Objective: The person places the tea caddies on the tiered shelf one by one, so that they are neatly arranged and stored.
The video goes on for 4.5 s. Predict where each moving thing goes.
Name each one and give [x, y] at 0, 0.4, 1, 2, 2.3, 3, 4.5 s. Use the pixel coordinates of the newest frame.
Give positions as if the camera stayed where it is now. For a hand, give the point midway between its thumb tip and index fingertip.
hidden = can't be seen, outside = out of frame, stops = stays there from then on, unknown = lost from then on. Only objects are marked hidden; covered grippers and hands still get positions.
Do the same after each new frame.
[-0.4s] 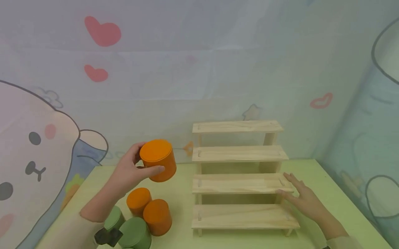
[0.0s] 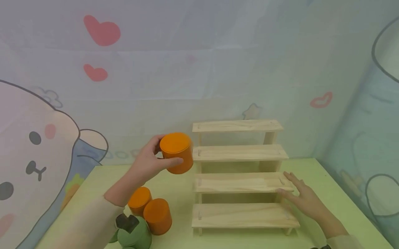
orange round tea caddy: [177, 152] [196, 146] [220, 140] [251, 140] [256, 142] [259, 142] [259, 143]
left hand: [177, 147] [194, 141] [218, 136] [246, 135] [252, 137] [254, 137] [247, 134]

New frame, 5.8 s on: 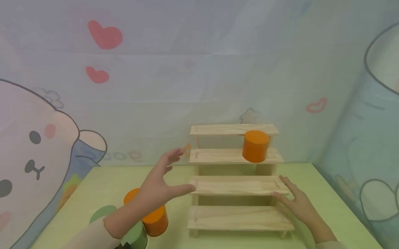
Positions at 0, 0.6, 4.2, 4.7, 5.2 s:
left hand: [188, 164] [155, 185] unknown

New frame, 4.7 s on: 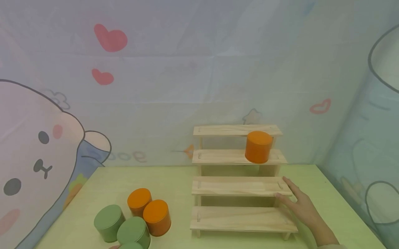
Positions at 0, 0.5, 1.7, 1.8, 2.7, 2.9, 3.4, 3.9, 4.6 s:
green round tea caddy: hidden hidden [178, 173] [183, 168] [209, 145] [212, 145] [220, 145] [224, 146] [227, 146]

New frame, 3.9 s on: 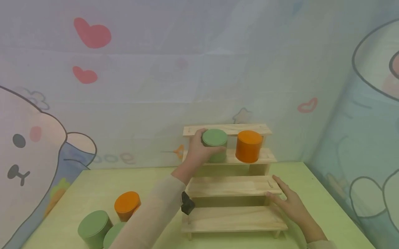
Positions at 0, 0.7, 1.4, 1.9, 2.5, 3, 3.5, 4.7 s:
left hand: [214, 137] [217, 138] [218, 138] [216, 137] [211, 138] [201, 140] [186, 149] [133, 195]

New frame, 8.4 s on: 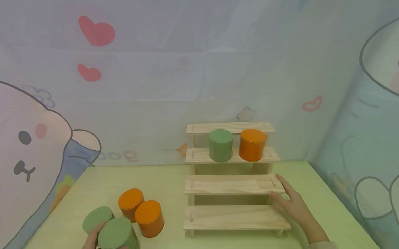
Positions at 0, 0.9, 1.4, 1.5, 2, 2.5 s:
green round tea caddy: [118, 236] [131, 216] [154, 203] [159, 201] [186, 189] [207, 183]
left hand: [121, 228] [135, 205] [157, 194] [162, 191] [188, 180] [208, 174]

